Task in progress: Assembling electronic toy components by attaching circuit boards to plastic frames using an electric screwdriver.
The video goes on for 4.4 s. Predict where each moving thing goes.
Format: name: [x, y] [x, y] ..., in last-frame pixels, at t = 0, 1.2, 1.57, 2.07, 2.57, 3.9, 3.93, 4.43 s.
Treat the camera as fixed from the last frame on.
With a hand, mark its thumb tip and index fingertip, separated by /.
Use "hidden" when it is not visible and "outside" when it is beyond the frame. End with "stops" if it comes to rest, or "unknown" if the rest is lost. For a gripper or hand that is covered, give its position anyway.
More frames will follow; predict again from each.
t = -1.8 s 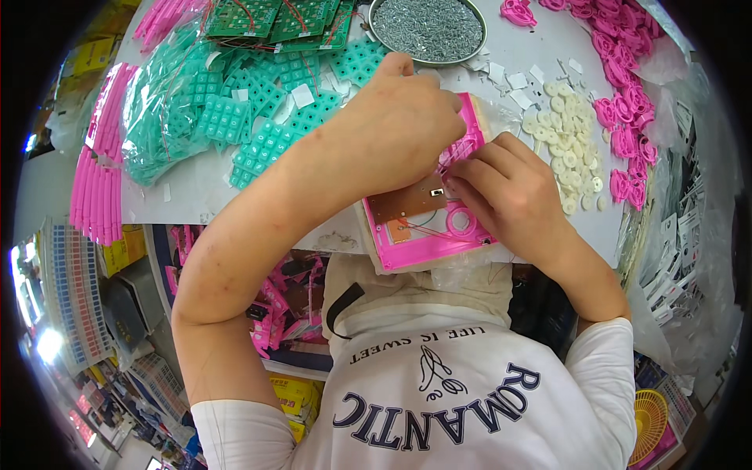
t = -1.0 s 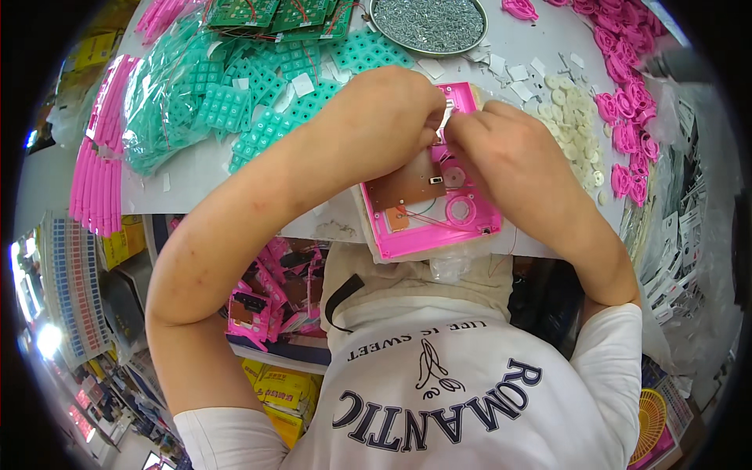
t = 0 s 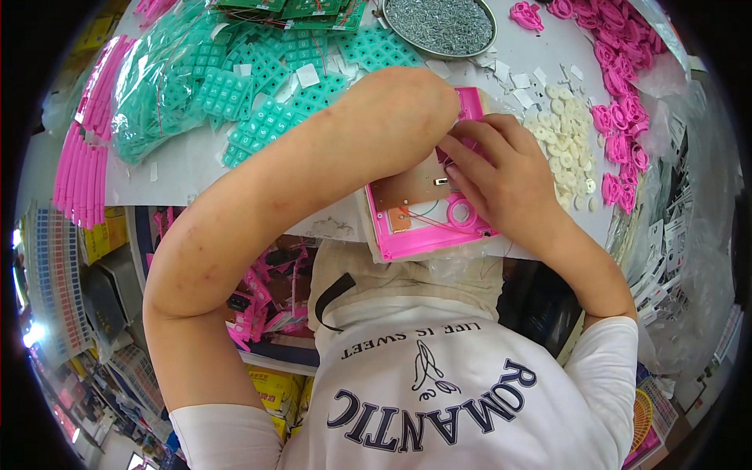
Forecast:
black plastic module: hidden hidden hidden hidden [508, 169] [421, 180] [421, 181] [414, 185]
small wired switch board: hidden [421, 107] [425, 122] [415, 138] [410, 141] [420, 150] [421, 150] hidden
left hand: [434, 124]/[424, 117] [420, 120]/[416, 111] [414, 131]/[418, 123] [406, 143]/[407, 137] [394, 144]/[398, 133] [386, 159]/[405, 139] [385, 163]/[400, 144] [390, 166]/[385, 157]
right hand: [457, 168]/[446, 140] [439, 116]/[441, 102] [454, 155]/[437, 112] outside [553, 165]/[528, 140] [468, 199]/[440, 152] [467, 201]/[438, 156] [456, 200]/[419, 164]

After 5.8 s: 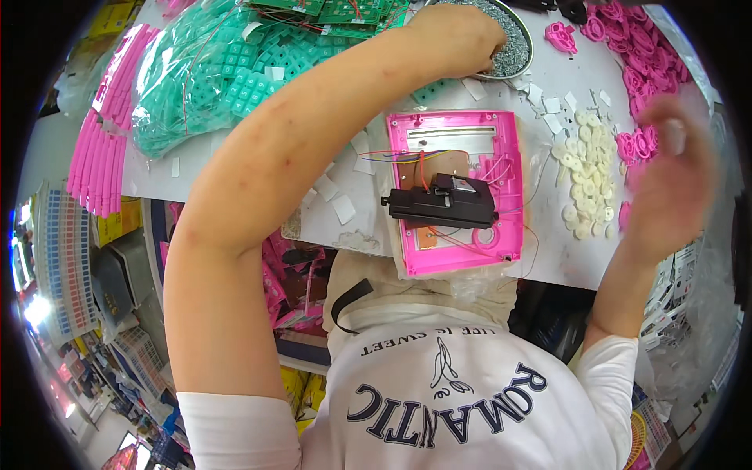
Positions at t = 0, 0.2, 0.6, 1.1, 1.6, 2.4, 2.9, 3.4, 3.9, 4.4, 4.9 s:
gray electric screwdriver: hidden [672, 55] [698, 115] [709, 166] [681, 285] [638, 255] [609, 321] [617, 265] [697, 108] stops
black plastic module: [442, 204] [442, 204] [442, 204] [442, 204] [469, 207] [450, 203] [459, 206] [455, 204] [484, 142] [459, 128] [457, 127]
left hand: [488, 52]/[485, 51] [491, 39]/[481, 38] [494, 29]/[478, 27] [517, 59]/[505, 54] [467, 212]/[469, 205] [435, 231]/[424, 188] [443, 238]/[431, 195] [439, 232]/[431, 195] [452, 208]/[408, 124] [441, 202]/[437, 139] [434, 197]/[443, 139]

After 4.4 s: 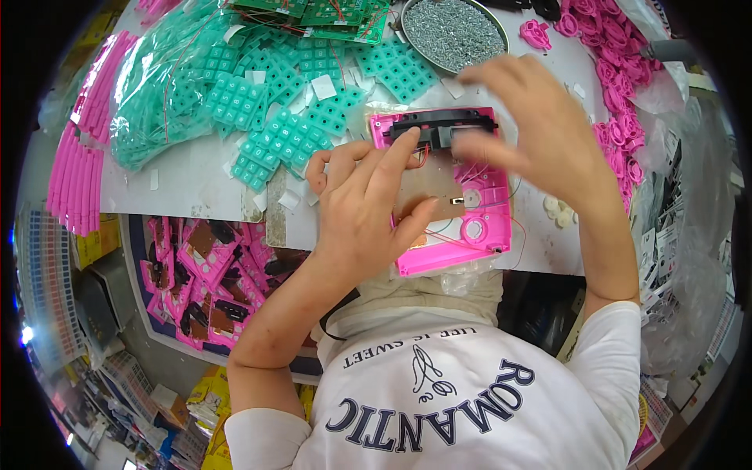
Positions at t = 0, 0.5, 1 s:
left hand: [424, 201]/[419, 138] [418, 196]/[424, 137] [418, 178]/[427, 140]
right hand: [469, 126]/[472, 83] [475, 143]/[458, 118] [551, 118]/[522, 58]

